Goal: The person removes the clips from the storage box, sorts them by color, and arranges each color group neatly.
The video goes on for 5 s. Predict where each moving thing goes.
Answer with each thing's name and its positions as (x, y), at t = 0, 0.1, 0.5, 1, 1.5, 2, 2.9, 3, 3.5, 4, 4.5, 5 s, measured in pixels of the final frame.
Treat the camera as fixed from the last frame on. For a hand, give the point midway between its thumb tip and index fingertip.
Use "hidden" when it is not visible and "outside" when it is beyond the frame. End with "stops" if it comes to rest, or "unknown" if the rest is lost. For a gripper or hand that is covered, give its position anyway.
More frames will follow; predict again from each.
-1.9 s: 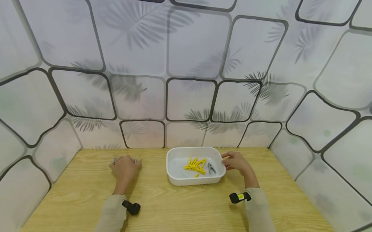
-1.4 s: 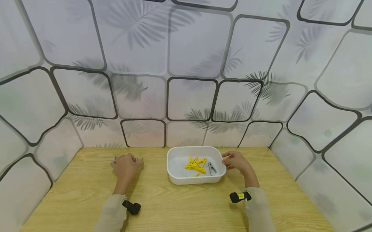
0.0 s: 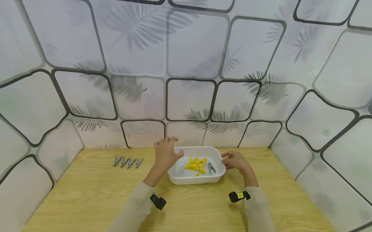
gray clothespin: (211, 168) (211, 168) (211, 168) (211, 168) (211, 168) (211, 168) (210, 168) (210, 168) (211, 168) (209, 168) (208, 161) (207, 148)
left hand: (180, 146) (184, 146) (195, 151) (204, 154) (210, 160) (211, 163) (208, 166) (208, 166) (208, 167) (207, 167) (205, 162) (203, 151)

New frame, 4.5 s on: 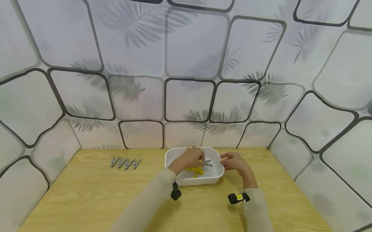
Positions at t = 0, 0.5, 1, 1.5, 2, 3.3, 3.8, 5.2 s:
gray clothespin: (207, 162) (206, 149) (189, 137) (162, 139) (151, 148) (143, 162) (143, 163) hidden
left hand: (204, 163) (201, 152) (185, 141) (160, 141) (149, 150) (143, 165) (143, 166) (163, 152)

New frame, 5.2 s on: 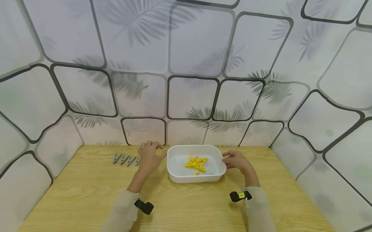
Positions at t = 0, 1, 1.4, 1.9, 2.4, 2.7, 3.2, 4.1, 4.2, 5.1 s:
gray clothespin: hidden hidden (210, 174) (210, 173) (210, 172) (210, 170) (208, 167) (201, 154) (199, 152) (162, 142)
left hand: (165, 150) (206, 173) (208, 174) (207, 173) (207, 172) (207, 171) (206, 168) (200, 156) (197, 154) (163, 144)

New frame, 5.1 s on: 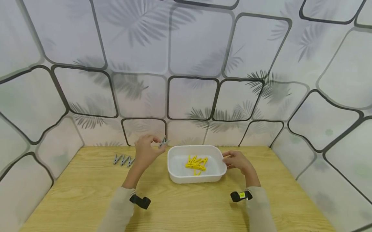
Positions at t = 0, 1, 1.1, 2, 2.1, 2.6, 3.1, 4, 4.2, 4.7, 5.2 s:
gray clothespin: (163, 142) (152, 157) (152, 158) (152, 161) stops
left hand: (163, 145) (151, 160) (152, 160) (152, 165) (152, 165) (153, 162) (160, 154) (184, 150) (191, 152) (193, 161) (188, 166)

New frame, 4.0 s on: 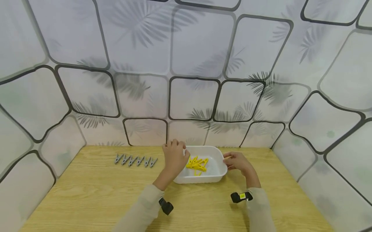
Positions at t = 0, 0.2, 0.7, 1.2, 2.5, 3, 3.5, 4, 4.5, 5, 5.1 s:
yellow clothespin: (192, 166) (192, 166) (192, 166) (192, 166) (193, 165) (192, 162) (180, 153) (141, 143) (119, 157) (113, 166) (113, 167)
left hand: (185, 150) (191, 152) (194, 161) (188, 166) (188, 166) (186, 163) (175, 156) (136, 148) (114, 161) (107, 170) (106, 171)

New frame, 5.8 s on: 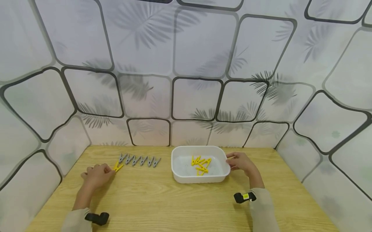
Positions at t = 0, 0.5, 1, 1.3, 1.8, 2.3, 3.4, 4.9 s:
left hand: (112, 172) (112, 173) (113, 173) (113, 174) (112, 174) (114, 170) (173, 144) (193, 162)

